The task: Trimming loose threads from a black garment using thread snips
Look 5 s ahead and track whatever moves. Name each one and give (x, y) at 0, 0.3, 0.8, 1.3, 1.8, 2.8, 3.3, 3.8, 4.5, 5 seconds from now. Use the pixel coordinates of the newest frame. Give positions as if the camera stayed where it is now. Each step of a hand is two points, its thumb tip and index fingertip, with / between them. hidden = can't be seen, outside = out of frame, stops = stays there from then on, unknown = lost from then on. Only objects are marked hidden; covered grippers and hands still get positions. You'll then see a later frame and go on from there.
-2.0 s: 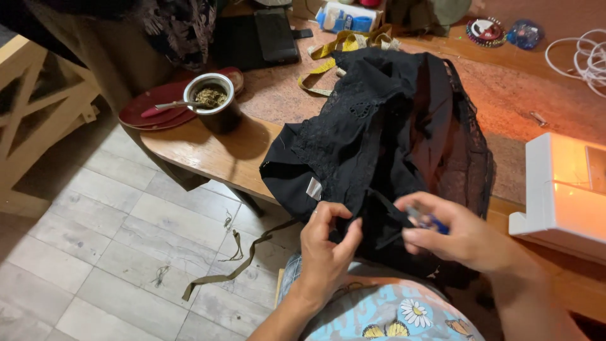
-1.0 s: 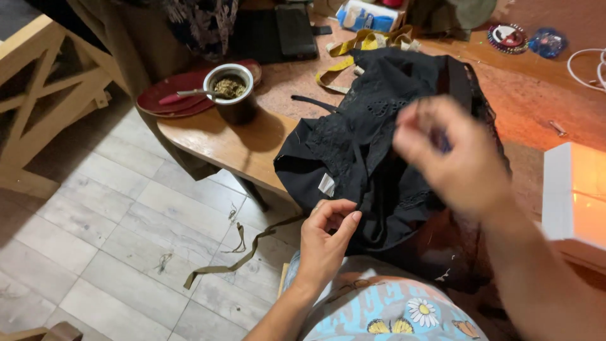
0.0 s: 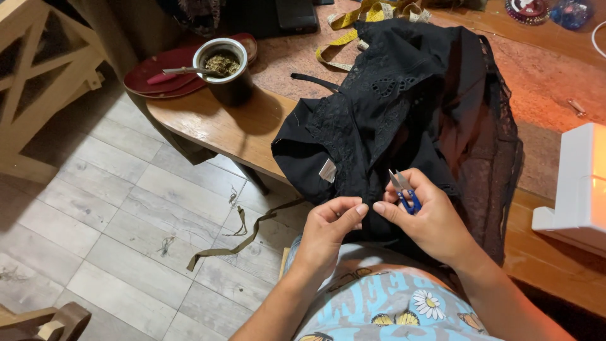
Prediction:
blue thread snips: (404, 192) (399, 205) (387, 209) (385, 210) (387, 209) (385, 211) (388, 212) (394, 214) (396, 208) (395, 208)
left hand: (365, 207)/(365, 202) (368, 211)/(365, 202) (365, 211)/(363, 201) (364, 208)/(364, 201) (363, 206)/(364, 201) (370, 211)/(369, 204) (375, 216)/(372, 212) (376, 214)/(374, 212) (377, 214)/(375, 207) (376, 209)/(373, 205)
right hand: (379, 205)/(387, 190) (388, 212)/(390, 206) (383, 216)/(399, 222) (382, 216)/(399, 220) (383, 214)/(401, 218) (381, 216)/(399, 223) (383, 216)/(401, 234) (386, 215)/(395, 233) (386, 208)/(394, 229) (386, 208)/(387, 227)

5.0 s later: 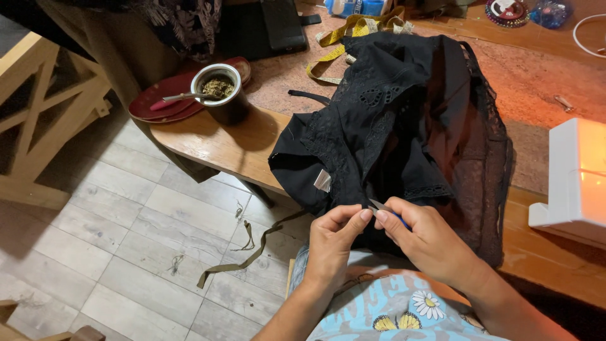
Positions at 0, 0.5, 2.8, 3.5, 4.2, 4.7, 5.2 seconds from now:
black lace-trimmed garment: (394, 140) (395, 141) (409, 154) (399, 156) (405, 160) stops
blue thread snips: (387, 212) (410, 188) (429, 58) (389, 183) (408, 219) (396, 193) (382, 167)
left hand: (369, 215)/(367, 211) (367, 218)/(363, 209) (364, 268)/(368, 270) (355, 213)/(349, 198) (372, 182)/(362, 167) (370, 178)/(369, 172) (370, 173)/(367, 163)
right hand: (379, 213)/(382, 231) (391, 195)/(395, 205) (407, 67)/(423, 47) (368, 197)/(378, 184) (382, 230)/(383, 201) (394, 196)/(390, 204) (378, 171)/(386, 171)

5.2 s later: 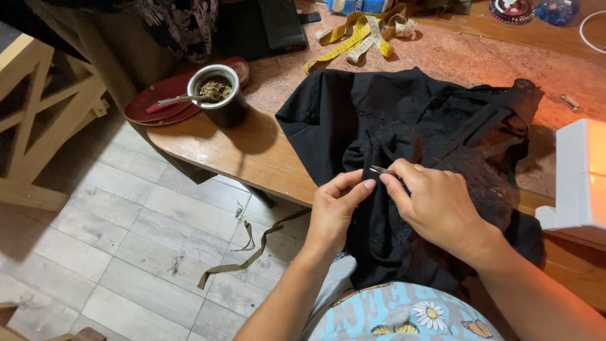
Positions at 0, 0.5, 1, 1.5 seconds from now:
right hand: (384, 179)/(392, 178) (384, 179)/(392, 178) (384, 178)/(391, 176) (380, 177)/(388, 193)

